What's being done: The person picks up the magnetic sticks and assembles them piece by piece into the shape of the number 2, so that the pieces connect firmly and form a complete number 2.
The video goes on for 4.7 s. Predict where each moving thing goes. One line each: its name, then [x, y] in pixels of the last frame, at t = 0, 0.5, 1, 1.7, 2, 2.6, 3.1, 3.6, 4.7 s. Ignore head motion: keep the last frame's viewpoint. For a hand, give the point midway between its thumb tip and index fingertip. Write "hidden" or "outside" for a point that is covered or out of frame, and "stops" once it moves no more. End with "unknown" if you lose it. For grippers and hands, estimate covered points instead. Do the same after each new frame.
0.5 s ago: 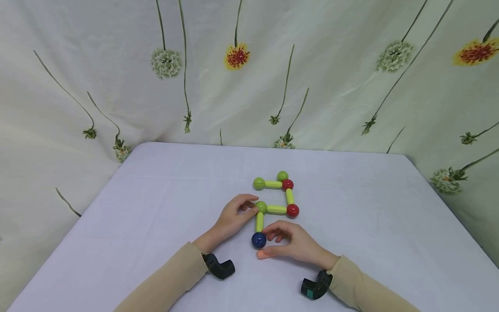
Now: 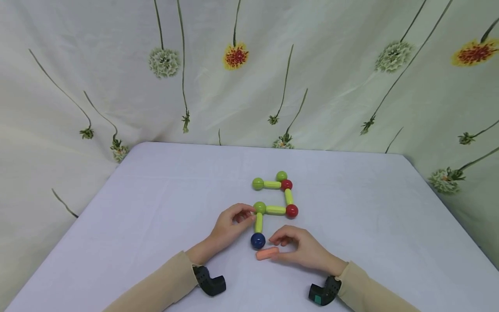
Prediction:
orange magnetic stick: [267, 253] [268, 253] [273, 252] [280, 247] [280, 244] [279, 243] stops
left hand: [246, 215] [248, 234] stops
right hand: [260, 248] [261, 250] [263, 252] [271, 246] [272, 244] [270, 241] [270, 240] stops

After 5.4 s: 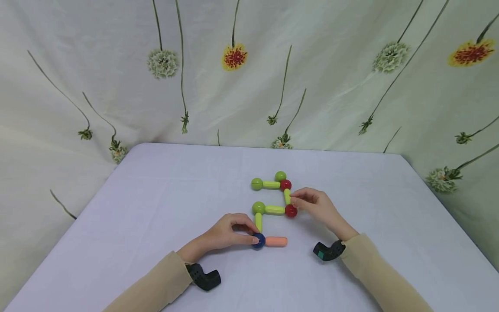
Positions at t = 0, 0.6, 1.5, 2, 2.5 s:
right hand: [281, 198] [281, 170] [271, 168] [267, 172] unknown

